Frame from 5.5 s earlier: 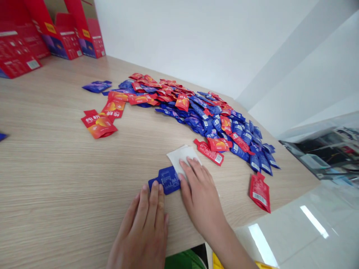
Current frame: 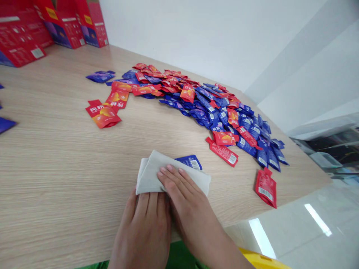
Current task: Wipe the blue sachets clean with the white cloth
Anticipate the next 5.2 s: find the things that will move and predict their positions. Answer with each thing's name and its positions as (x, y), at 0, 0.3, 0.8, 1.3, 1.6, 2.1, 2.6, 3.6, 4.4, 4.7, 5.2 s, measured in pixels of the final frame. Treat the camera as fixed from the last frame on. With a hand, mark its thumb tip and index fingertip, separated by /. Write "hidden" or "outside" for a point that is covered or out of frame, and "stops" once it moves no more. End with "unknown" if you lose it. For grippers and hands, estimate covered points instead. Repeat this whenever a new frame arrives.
white cloth: (170, 176) (212, 165) (180, 168) (181, 165) (198, 162) (175, 172) (214, 166) (194, 165) (214, 164) stops
blue sachet: (186, 163) (179, 170) (191, 158) (174, 180) (177, 172) (191, 160) (181, 171) (174, 175) (180, 168) (184, 166) (167, 154)
left hand: (164, 210)/(164, 190) (167, 208)/(163, 181) (164, 209)/(163, 187) (165, 210)/(164, 184) (167, 210)/(166, 181) (165, 212)/(164, 189) (166, 210)/(164, 181) (166, 209)/(164, 183) (162, 204)/(166, 177) (176, 178)/(176, 162) (154, 156)/(157, 160)
right hand: (180, 193)/(159, 174) (207, 177)/(200, 162) (185, 189)/(165, 171) (189, 184)/(173, 165) (199, 175)/(188, 160) (184, 190)/(162, 172) (213, 179)/(206, 163) (198, 183)/(184, 166) (212, 174)/(205, 161) (220, 169)/(213, 159) (219, 170)/(212, 162)

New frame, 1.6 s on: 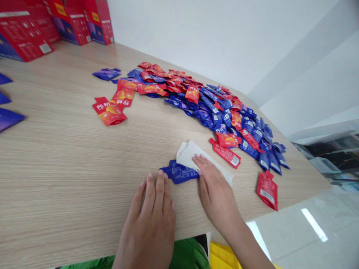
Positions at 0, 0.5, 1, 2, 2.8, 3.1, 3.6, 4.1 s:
white cloth: (202, 162) (181, 171) (218, 166) (199, 165) (218, 165) (220, 164) (218, 164) (218, 167)
blue sachet: (181, 172) (195, 160) (186, 170) (178, 175) (185, 168) (188, 166) (173, 154) (87, 153)
left hand: (170, 208)/(169, 180) (168, 211)/(167, 188) (169, 209)/(168, 180) (169, 207)/(167, 182) (166, 203)/(170, 176) (180, 178)/(180, 162) (159, 154)/(161, 159) (57, 148)/(68, 136)
right hand: (202, 176)/(191, 160) (187, 190)/(167, 171) (216, 180)/(209, 163) (200, 183)/(187, 165) (215, 175)/(208, 162) (223, 170)/(216, 160) (222, 171)/(215, 163) (218, 174)/(213, 164)

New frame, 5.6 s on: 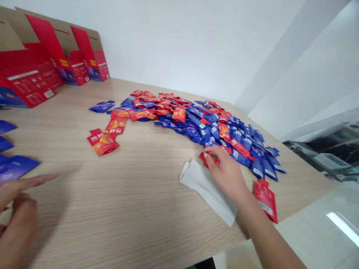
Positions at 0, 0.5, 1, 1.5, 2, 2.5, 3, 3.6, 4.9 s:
white cloth: (209, 189) (209, 189) (209, 189) (209, 189) (207, 182) (194, 175) (189, 180) (179, 188) (196, 185)
blue sachet: (192, 131) (192, 131) (187, 134) (155, 196) (161, 191) (174, 193) (172, 196) (170, 204) (174, 194)
right hand: (207, 155)/(204, 153) (199, 141)/(198, 141) (194, 137)/(192, 134) (176, 191)/(168, 184) (208, 199)/(202, 185) (208, 194)/(199, 179) (196, 196)/(186, 181) (190, 207)/(175, 191) (193, 200)/(181, 182)

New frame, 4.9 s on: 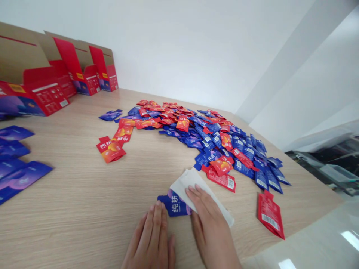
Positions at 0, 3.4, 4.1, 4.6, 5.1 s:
white cloth: (199, 194) (194, 195) (202, 196) (175, 197) (182, 197)
blue sachet: (178, 203) (174, 206) (178, 203) (194, 190) (176, 211)
left hand: (166, 236)/(165, 210) (166, 234)/(164, 210) (167, 239)/(167, 211) (167, 247)/(168, 218) (168, 245)/(168, 217)
right hand: (196, 210)/(185, 191) (197, 212)/(184, 194) (202, 212)/(193, 193) (182, 219)/(166, 199) (190, 219)/(177, 197)

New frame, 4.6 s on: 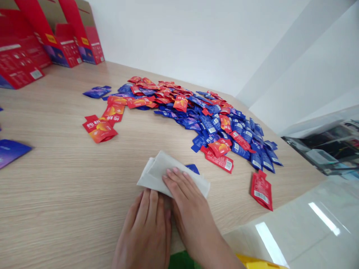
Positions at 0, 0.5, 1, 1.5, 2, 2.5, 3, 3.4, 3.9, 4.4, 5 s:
white cloth: (171, 176) (179, 176) (214, 174) (207, 173) (182, 175) (173, 179) (191, 172) (208, 169) (202, 169) (216, 172) (210, 173)
blue sachet: (191, 170) (172, 189) (179, 178) (178, 178) (177, 182) (189, 168) (174, 180) (177, 176) (177, 176) (180, 172) (179, 184)
left hand: (163, 220)/(165, 195) (164, 219)/(165, 194) (166, 215)/(165, 188) (165, 217)/(164, 189) (164, 219)/(164, 192) (163, 218)/(164, 196) (165, 219)/(165, 192) (166, 217)/(165, 188) (163, 216)/(165, 189) (168, 184)/(170, 169) (159, 191)/(163, 176)
right hand: (178, 196)/(162, 178) (186, 196)/(173, 176) (210, 188)/(204, 170) (202, 189)/(196, 171) (187, 193)/(174, 174) (184, 198)/(166, 179) (194, 191)/(184, 171) (203, 183)/(198, 168) (198, 183)/(192, 167) (221, 173)/(217, 165) (217, 178)/(211, 167)

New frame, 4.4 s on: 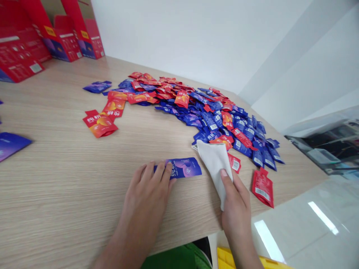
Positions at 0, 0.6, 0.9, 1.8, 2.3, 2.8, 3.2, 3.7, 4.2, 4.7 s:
white cloth: (217, 168) (211, 170) (162, 185) (193, 174) (172, 180) (208, 172) (202, 173) (188, 174) (168, 179) (195, 174)
blue sachet: (181, 168) (180, 180) (188, 173) (170, 186) (191, 173) (178, 179) (176, 180) (168, 185) (189, 171) (176, 179)
left hand: (169, 179)/(171, 165) (159, 186)/(164, 172) (173, 224)/(176, 195) (167, 224)/(169, 194) (168, 225)/(169, 195) (171, 218)/(165, 188) (170, 221)/(164, 190) (166, 222)/(166, 191) (165, 224)/(166, 195) (167, 221)/(165, 191)
right hand: (222, 169)/(218, 162) (218, 174)/(213, 163) (177, 202)/(162, 181) (189, 192)/(176, 173) (180, 200)/(168, 178) (203, 184)/(200, 167) (194, 187)/(191, 169) (182, 195)/(175, 174) (174, 200)/(164, 178) (189, 195)/(185, 171)

